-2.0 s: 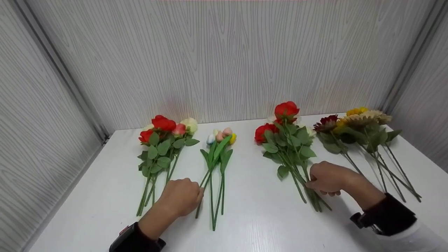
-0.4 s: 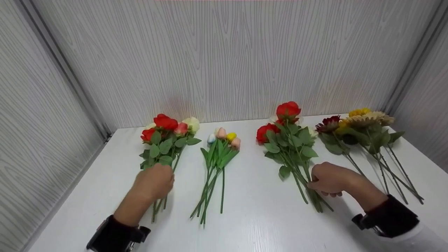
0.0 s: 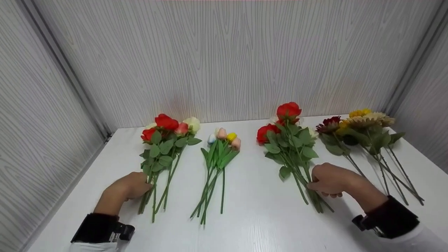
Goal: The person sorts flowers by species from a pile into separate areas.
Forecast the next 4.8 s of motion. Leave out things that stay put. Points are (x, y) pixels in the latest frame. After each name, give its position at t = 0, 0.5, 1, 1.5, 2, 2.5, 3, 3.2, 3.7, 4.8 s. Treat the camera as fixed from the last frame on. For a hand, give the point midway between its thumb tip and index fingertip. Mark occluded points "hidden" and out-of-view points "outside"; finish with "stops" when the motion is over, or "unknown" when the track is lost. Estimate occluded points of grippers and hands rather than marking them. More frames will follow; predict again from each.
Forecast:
red rose: (158, 153) (151, 140) (184, 125) (248, 141) (295, 170) (308, 154) (280, 151) (266, 146) (264, 120) (282, 147)
left hand: (144, 184) (144, 165) (171, 162) (219, 192) (244, 226) (243, 220) (251, 246) (252, 251) (223, 202) (155, 184)
right hand: (311, 186) (311, 184) (297, 168) (273, 191) (260, 207) (277, 179) (265, 206) (259, 227) (277, 188) (307, 184)

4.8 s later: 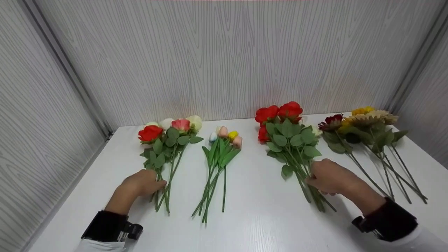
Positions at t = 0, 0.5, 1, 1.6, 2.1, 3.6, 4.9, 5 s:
red rose: (158, 164) (158, 163) (157, 146) (208, 140) (269, 166) (304, 152) (281, 122) (285, 118)
left hand: (157, 183) (156, 184) (159, 163) (198, 175) (235, 212) (245, 224) (226, 193) (215, 182)
right hand: (309, 183) (311, 182) (309, 178) (289, 174) (260, 206) (282, 167) (274, 183) (278, 177)

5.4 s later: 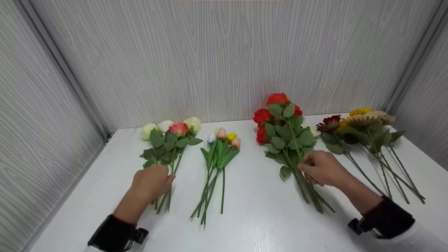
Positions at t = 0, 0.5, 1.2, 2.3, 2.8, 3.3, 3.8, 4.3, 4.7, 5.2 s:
pink rose: (174, 155) (172, 157) (188, 140) (288, 166) (296, 152) (270, 143) (294, 114) (296, 138) (291, 137) (291, 137)
cream rose: (181, 157) (181, 157) (181, 157) (181, 157) (181, 157) (181, 157) (181, 157) (181, 157) (177, 157) (180, 131)
left hand: (168, 174) (161, 186) (177, 169) (244, 226) (244, 228) (252, 237) (212, 186) (161, 186) (160, 186) (171, 168)
right hand: (296, 165) (301, 170) (302, 170) (259, 202) (273, 174) (258, 219) (283, 171) (300, 173) (299, 178) (291, 172)

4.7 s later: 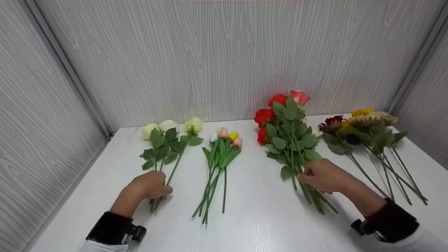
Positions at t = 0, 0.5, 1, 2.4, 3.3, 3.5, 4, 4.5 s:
cream rose: (179, 157) (183, 132) (254, 140) (294, 137) (288, 131) stops
cream rose: (155, 160) (155, 160) (155, 160) (155, 161) (165, 138) (189, 129) (282, 161) (282, 162)
left hand: (162, 186) (173, 168) (222, 200) (156, 182) (163, 162) (180, 164) (240, 222) (249, 230)
right hand: (301, 179) (292, 173) (266, 189) (305, 154) (297, 164) (289, 168) (258, 209) (259, 220)

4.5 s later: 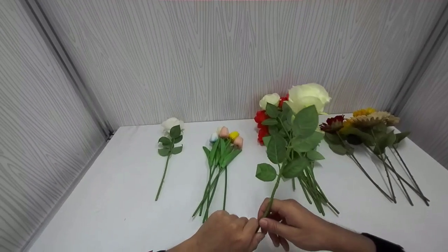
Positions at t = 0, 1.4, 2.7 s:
cream rose: (284, 162) (297, 131) (297, 131)
white rose: (169, 155) (169, 155) (295, 169)
left hand: (249, 230) (159, 180) (239, 222)
right hand: (260, 220) (305, 152) (259, 209)

